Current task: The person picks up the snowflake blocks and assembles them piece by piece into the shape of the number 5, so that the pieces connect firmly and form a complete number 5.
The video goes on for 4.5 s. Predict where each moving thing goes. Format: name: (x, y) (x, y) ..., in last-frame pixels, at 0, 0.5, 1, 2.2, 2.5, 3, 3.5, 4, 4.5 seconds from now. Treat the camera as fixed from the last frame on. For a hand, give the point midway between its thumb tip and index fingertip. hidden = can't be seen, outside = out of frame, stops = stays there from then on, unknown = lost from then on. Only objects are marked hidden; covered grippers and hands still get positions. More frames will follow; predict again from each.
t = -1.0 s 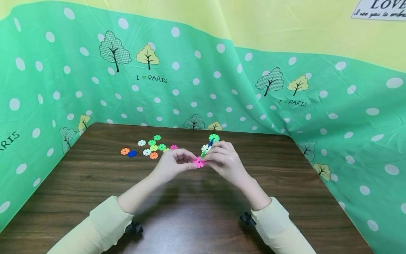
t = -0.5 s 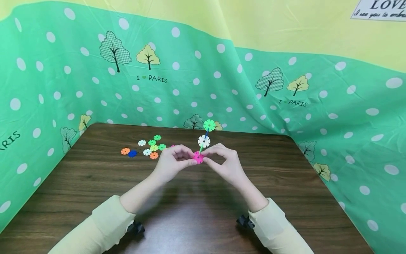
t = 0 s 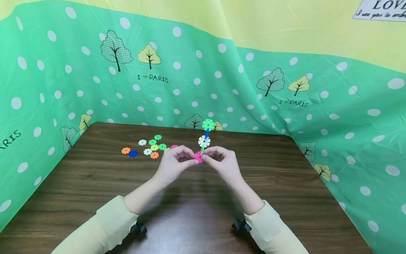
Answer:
multicolored snowflake block assembly: (204, 141) (209, 139) (212, 139) (212, 139) (213, 139) (211, 140) (212, 139) (209, 139) (207, 141)
orange snowflake block: (154, 155) (154, 155) (154, 155) (153, 156) (154, 152) (164, 149) (177, 150) (189, 152) (196, 153)
left hand: (203, 161) (186, 152) (167, 149) (160, 157) (160, 154) (172, 149) (185, 151) (198, 153) (202, 155)
right hand: (208, 156) (215, 153) (218, 152) (218, 153) (218, 152) (219, 153) (219, 153) (216, 153) (214, 153)

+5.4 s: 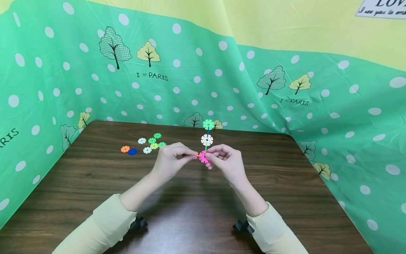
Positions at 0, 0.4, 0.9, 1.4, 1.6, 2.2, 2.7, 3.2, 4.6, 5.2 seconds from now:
multicolored snowflake block assembly: (207, 140) (206, 141) (206, 142) (208, 141) (210, 140) (213, 140) (215, 139) (215, 139) (217, 137) (213, 137)
orange snowflake block: (197, 156) (197, 157) (197, 159) (198, 157) (200, 156) (204, 156) (206, 156) (207, 154) (208, 154) (203, 154)
blue snowflake block: (133, 152) (133, 152) (133, 152) (133, 152) (133, 152) (133, 152) (132, 151) (132, 151) (170, 143) (190, 153)
left hand: (203, 157) (203, 158) (205, 160) (189, 150) (176, 145) (146, 144) (139, 150) (140, 151) (177, 142) (197, 150)
right hand: (212, 155) (213, 155) (213, 156) (215, 155) (217, 155) (221, 155) (222, 154) (223, 154) (224, 152) (219, 153)

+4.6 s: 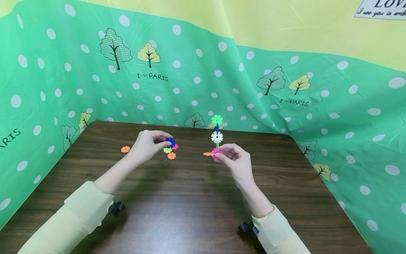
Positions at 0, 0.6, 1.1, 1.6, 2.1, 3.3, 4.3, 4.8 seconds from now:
multicolored snowflake block assembly: (217, 137) (213, 137) (210, 138) (209, 138) (210, 138) (215, 131) (224, 132) (221, 132)
orange snowflake block: (208, 154) (203, 154) (201, 155) (202, 156) (203, 155) (211, 149) (218, 150) (217, 150)
blue snowflake block: (170, 143) (189, 152) (192, 154) (192, 156) (194, 155) (201, 150) (208, 150) (208, 151)
left hand: (177, 142) (197, 150) (201, 152) (202, 154) (203, 154) (202, 148) (150, 141) (137, 147)
right hand: (224, 152) (218, 153) (216, 152) (215, 154) (216, 153) (211, 153) (218, 153) (218, 155)

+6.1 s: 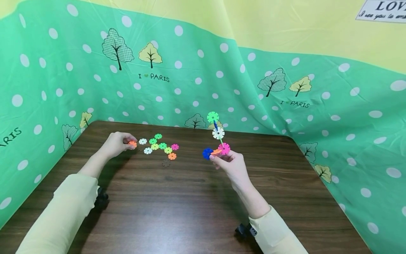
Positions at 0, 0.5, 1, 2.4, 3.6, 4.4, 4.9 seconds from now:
multicolored snowflake block assembly: (218, 133) (219, 133) (220, 130) (222, 135) (219, 133) (221, 132) (229, 132)
blue snowflake block: (208, 154) (208, 153) (208, 150) (203, 149) (204, 151) (206, 150) (214, 148)
orange snowflake block: (132, 144) (147, 135) (166, 138) (193, 149) (195, 153) (196, 151) (205, 150)
left hand: (140, 145) (155, 135) (174, 138) (201, 149) (200, 154) (201, 151) (171, 142)

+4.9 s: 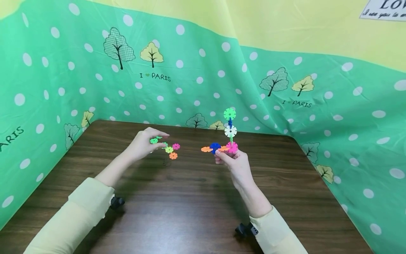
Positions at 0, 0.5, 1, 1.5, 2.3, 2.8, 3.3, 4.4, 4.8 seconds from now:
white snowflake block: (150, 150) (150, 150) (150, 152) (148, 154) (155, 146) (168, 140) (186, 142) (193, 146) (195, 146)
left hand: (173, 142) (158, 146) (157, 152) (154, 154) (160, 145) (174, 139) (190, 141) (199, 146) (200, 147)

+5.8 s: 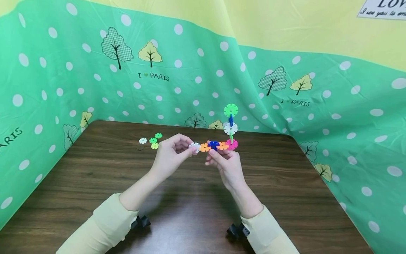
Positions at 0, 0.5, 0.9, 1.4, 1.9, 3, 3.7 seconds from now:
multicolored snowflake block assembly: (231, 128) (231, 125) (230, 121) (232, 124) (230, 124) (223, 126) (227, 136)
orange snowflake block: (223, 146) (223, 141) (224, 139) (224, 142) (224, 142) (212, 142) hidden
blue snowflake block: (214, 145) (214, 142) (216, 140) (216, 143) (215, 143) (205, 141) (209, 147)
orange snowflake block: (204, 147) (204, 143) (206, 142) (207, 144) (207, 146) (198, 141) (202, 151)
left hand: (201, 148) (202, 146) (203, 145) (203, 147) (204, 150) (195, 140) (201, 151)

